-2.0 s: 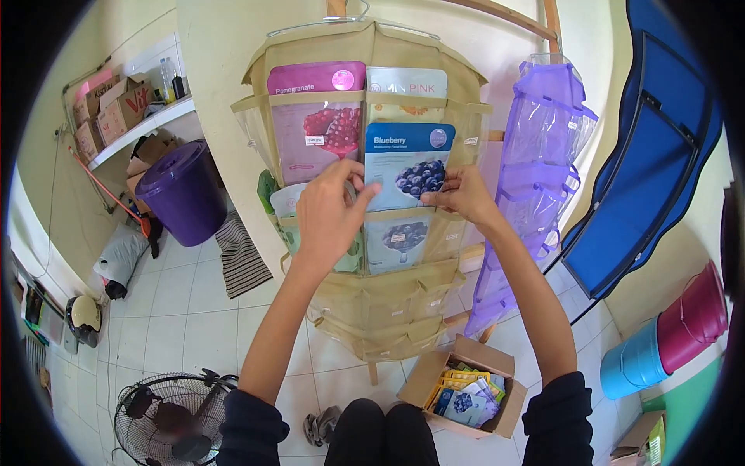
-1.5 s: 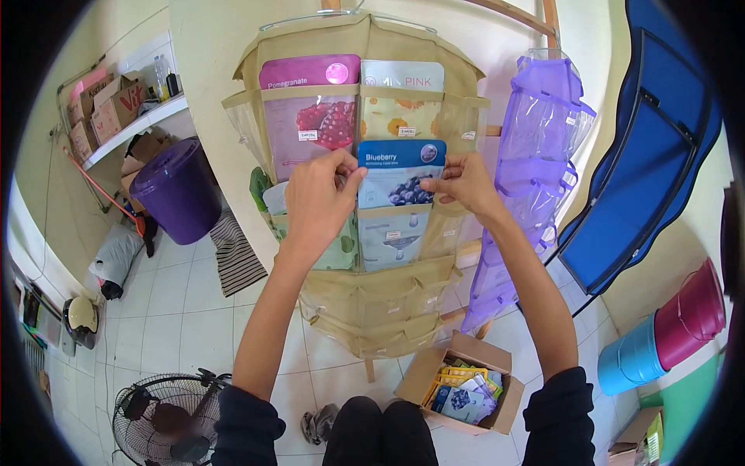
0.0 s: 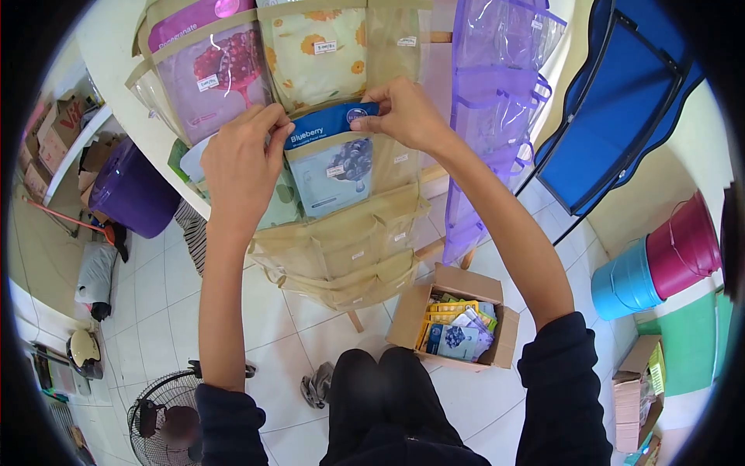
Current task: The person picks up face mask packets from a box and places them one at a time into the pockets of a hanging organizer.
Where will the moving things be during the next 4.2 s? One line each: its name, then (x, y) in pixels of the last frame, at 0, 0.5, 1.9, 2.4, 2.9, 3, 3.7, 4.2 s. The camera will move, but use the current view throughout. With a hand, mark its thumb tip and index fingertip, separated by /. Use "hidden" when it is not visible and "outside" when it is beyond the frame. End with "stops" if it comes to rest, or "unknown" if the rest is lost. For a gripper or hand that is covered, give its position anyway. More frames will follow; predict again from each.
blue blueberry mask packet: (452, 340) (452, 340) (343, 66) (325, 68) (320, 78) (319, 90) (316, 124) (318, 142)
left hand: (288, 127)/(279, 127) (291, 298)/(283, 280) (296, 130)/(287, 126) (290, 131)/(273, 129) (283, 131)/(268, 129) (283, 138)/(269, 137) (270, 119)/(259, 118) (266, 114)/(259, 112)
right hand: (353, 128)/(361, 112) (474, 281)/(479, 276) (371, 100)/(375, 84) (357, 97)/(361, 85) (355, 107)/(359, 98) (358, 112)/(365, 103) (360, 108)/(370, 108) (358, 109)/(365, 102)

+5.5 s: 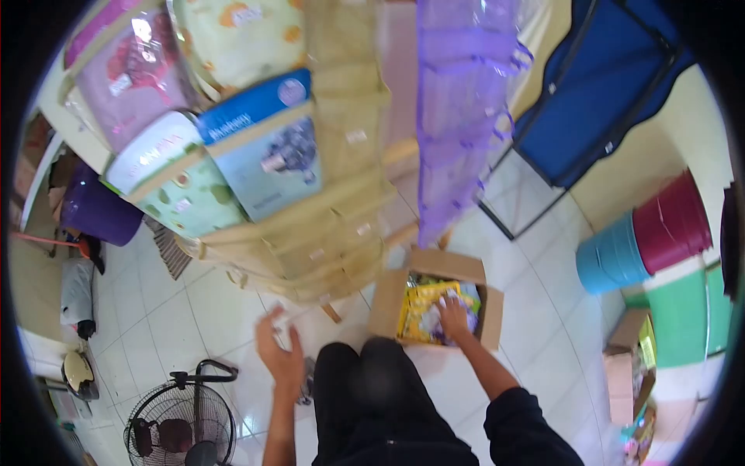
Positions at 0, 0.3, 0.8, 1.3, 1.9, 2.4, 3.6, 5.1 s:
lavender mask packet: (463, 317) (446, 321) (439, 333) outside (364, 10) (390, 37) (331, 55) (331, 117)
left hand: (288, 326)/(278, 309) (321, 327)/(315, 308) (374, 308)/(360, 275) (370, 92)/(360, 82) (316, 75)/(305, 51) (330, 96)/(321, 91) (377, 125)/(378, 116) (385, 127)/(391, 113)
right hand: (440, 314)/(437, 298) (443, 318)/(433, 308) (441, 303)/(435, 299) (424, 86)/(423, 72) (375, 59)/(377, 54) (395, 68)/(397, 61) (368, 88)/(367, 79) (373, 94)/(366, 76)

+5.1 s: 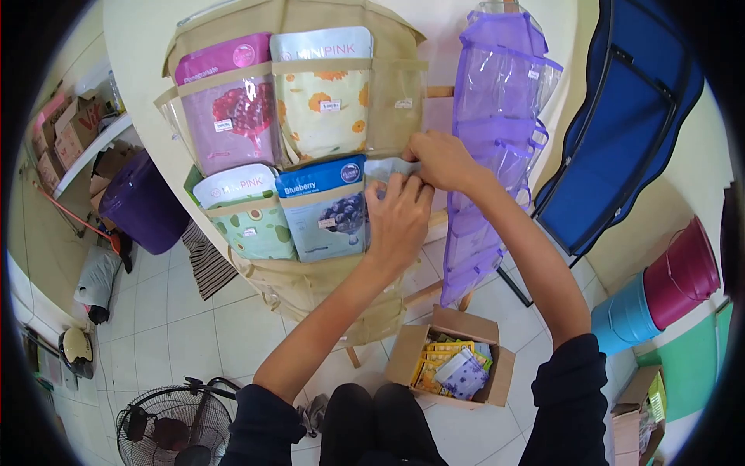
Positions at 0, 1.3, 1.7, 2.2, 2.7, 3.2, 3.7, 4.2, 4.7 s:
lavender mask packet: (390, 193) (399, 180) (399, 180) (399, 180) (399, 180) (399, 180) (399, 180) hidden hidden
lavender mask packet: (461, 373) (463, 372) (459, 374) (494, 158) (423, 128) (410, 136) (409, 152) (395, 182) (388, 197)
left hand: (423, 200)/(428, 190) (381, 324)/(384, 297) (403, 208)/(403, 175) (402, 212)/(410, 191) (397, 205)/(402, 185) (366, 179)/(366, 171) (357, 183)/(359, 178) stops
right hand: (415, 172)/(411, 157) (451, 373)/(445, 367) (454, 374)/(450, 371) (514, 158)/(515, 146) (456, 121)/(452, 107) (439, 117)/(422, 96) (444, 121)/(429, 115) (405, 153)/(393, 142) (398, 175)/(389, 155)

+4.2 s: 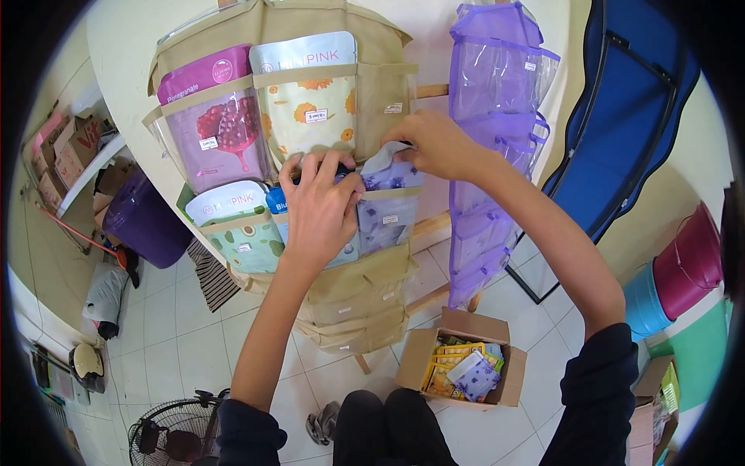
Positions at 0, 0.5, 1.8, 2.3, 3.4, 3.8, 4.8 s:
lavender mask packet: (390, 191) (385, 206) (388, 203) (382, 212) stops
lavender mask packet: hidden hidden hidden hidden (471, 374) (510, 199) (391, 151)
lavender mask packet: (474, 376) (474, 376) (474, 376) (470, 374) (467, 374) (508, 202) (377, 152)
left hand: (353, 197)/(354, 191) (352, 196)/(353, 194) (352, 177)/(351, 163) (367, 351)/(361, 329) (377, 214)/(380, 187) (375, 220)/(388, 200) (342, 205)/(353, 196)
right hand: (401, 158)/(387, 147) (396, 181)/(385, 160) (410, 155)/(418, 155) (474, 357)/(480, 342) (468, 371)/(468, 366) (529, 196)/(527, 186) (405, 124)/(404, 104)

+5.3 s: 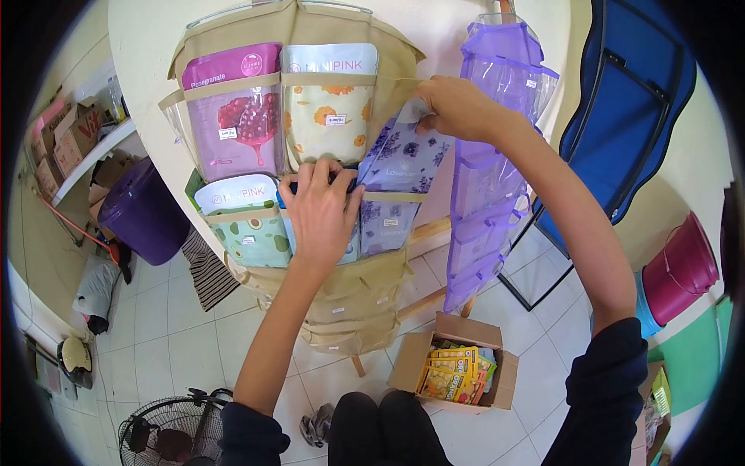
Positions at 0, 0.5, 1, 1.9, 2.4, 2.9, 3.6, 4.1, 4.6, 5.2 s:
lavender mask packet: (409, 154) (413, 152) (421, 143) (461, 116) (417, 140) (411, 138) (417, 136) (412, 151) (406, 160) (403, 161)
lavender mask packet: (405, 151) (406, 150) (413, 141) (244, 152) (301, 385) stops
left hand: (361, 194)/(351, 174) (363, 196)/(365, 187) (381, 163)/(373, 155) (231, 213)/(225, 201) (294, 396)/(288, 396) (341, 341)/(336, 326) (367, 177)/(365, 165) (373, 192)/(372, 176) (361, 200)/(353, 194) (364, 198)/(352, 198)
right hand: (423, 126)/(416, 109) (431, 126)/(429, 103) (425, 136)/(432, 93) (491, 95)/(496, 91) (445, 108)/(444, 101) (441, 105)/(439, 103) (449, 106)/(447, 100) (421, 130)/(412, 111) (417, 133)/(404, 117) (421, 142)/(406, 120)

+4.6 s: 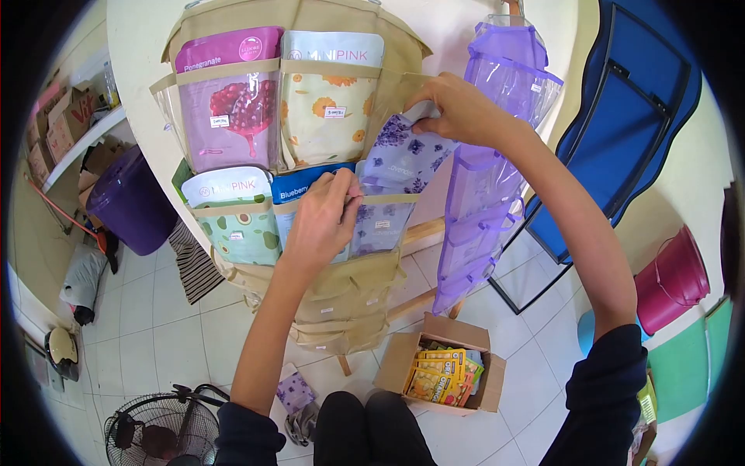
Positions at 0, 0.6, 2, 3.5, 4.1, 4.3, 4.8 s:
lavender mask packet: (405, 158) (403, 159) (386, 147) (393, 149) (394, 151) (391, 154) (388, 155)
left hand: (356, 198)/(348, 191) (359, 196)/(347, 195) (399, 212)/(407, 197) (351, 135)/(359, 115) (345, 145)/(360, 121) (347, 144)/(361, 121) (352, 138)/(360, 118)
right hand: (418, 130)/(405, 113) (423, 140)/(408, 117) (439, 169)/(458, 144) (408, 191)/(422, 187) (415, 181)/(423, 180) (407, 181)/(413, 180) (398, 180)/(409, 180)

